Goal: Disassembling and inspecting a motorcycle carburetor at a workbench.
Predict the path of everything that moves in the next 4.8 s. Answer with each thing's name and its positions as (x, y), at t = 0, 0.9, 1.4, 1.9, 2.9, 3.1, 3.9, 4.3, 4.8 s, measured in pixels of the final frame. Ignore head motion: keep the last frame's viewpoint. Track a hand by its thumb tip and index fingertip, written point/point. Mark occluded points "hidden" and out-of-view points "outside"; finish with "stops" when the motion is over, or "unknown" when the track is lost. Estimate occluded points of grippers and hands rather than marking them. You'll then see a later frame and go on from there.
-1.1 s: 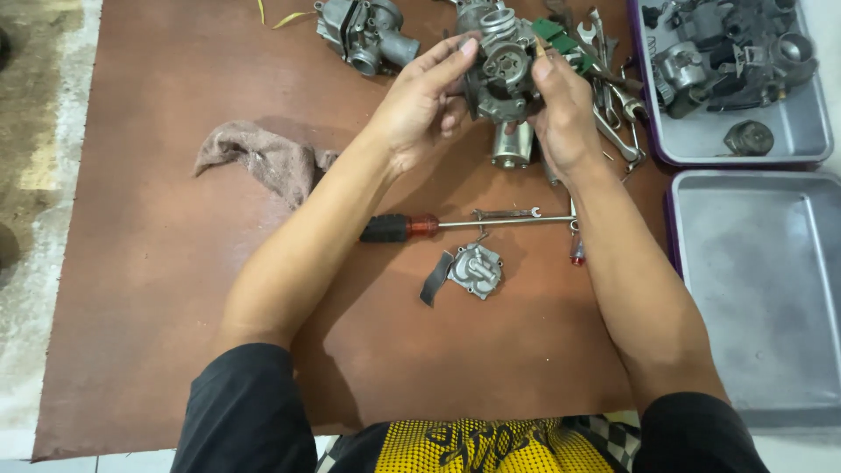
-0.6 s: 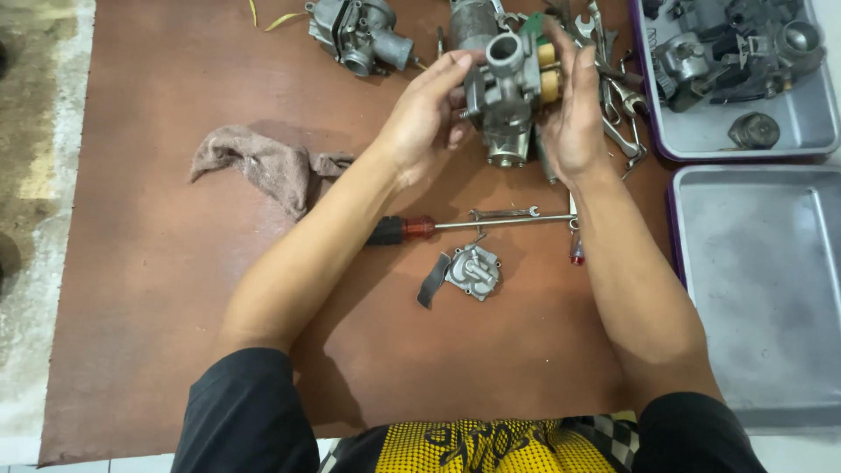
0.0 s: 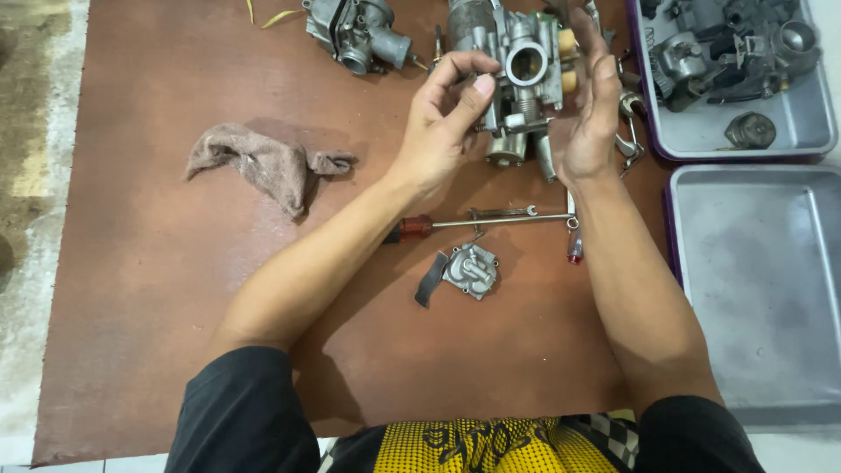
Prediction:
grey metal carburetor body with yellow floats: (523, 74) (487, 46) (494, 44) (504, 52) (509, 54) (506, 50) (497, 52) (492, 52) (486, 51)
left hand: (489, 84)/(496, 71) (459, 66)/(462, 53) (463, 67)/(465, 54) (479, 83)/(478, 68) (481, 95)/(481, 73) (482, 89)/(480, 68) (473, 83)/(474, 69) (470, 82)/(470, 68) (469, 78)/(468, 64)
right hand: (615, 66)/(578, 19) (490, 110)/(510, 80) (529, 96)/(507, 105) (561, 91)/(508, 102) (564, 97)/(508, 137) (565, 95)/(497, 115) (540, 103)/(501, 124) (495, 114)/(510, 98) (501, 107)/(495, 104)

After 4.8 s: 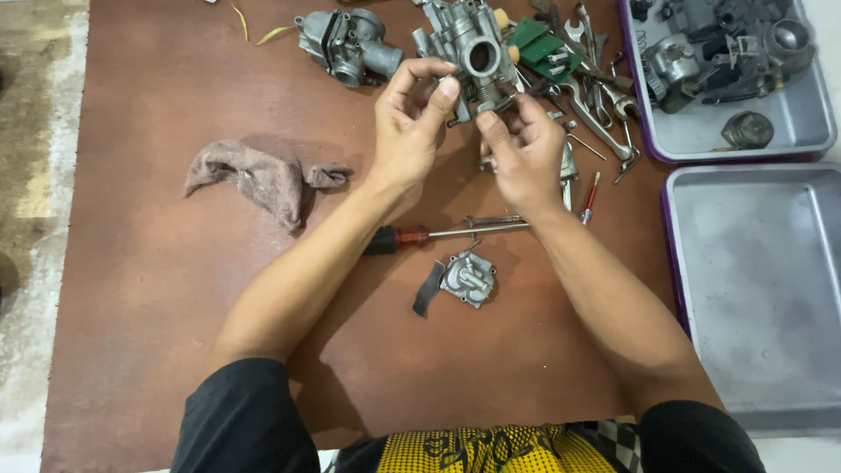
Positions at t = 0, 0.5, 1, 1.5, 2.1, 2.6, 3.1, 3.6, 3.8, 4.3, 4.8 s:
grey metal carburetor body with yellow floats: (472, 58) (472, 59) (477, 59) (477, 51) (488, 57) (475, 51) (478, 55) (452, 52) (443, 52) (458, 62) (415, 65)
large screwdriver with red and black handle: (423, 235) (423, 235) (423, 235) (423, 235) (423, 235) (423, 235) (423, 235) (423, 235) (423, 235) (417, 232) (459, 225)
left hand: (455, 85)/(454, 72) (453, 87)/(452, 73) (457, 92)/(456, 75) (466, 100)/(464, 83) (477, 128)/(484, 120) (472, 111)/(471, 102) (467, 109)/(463, 94) (442, 80)/(437, 68) (433, 75)/(428, 61) (442, 83)/(431, 72) (387, 71)/(366, 80)
right hand: (489, 113)/(484, 110) (489, 115)/(483, 115) (501, 113)/(495, 119) (485, 122)/(489, 87) (490, 124)/(481, 113) (492, 123)/(488, 90) (536, 104)/(480, 128) (495, 117)/(496, 103) (424, 227)/(430, 197) (410, 250)/(417, 228) (453, 245)/(448, 216)

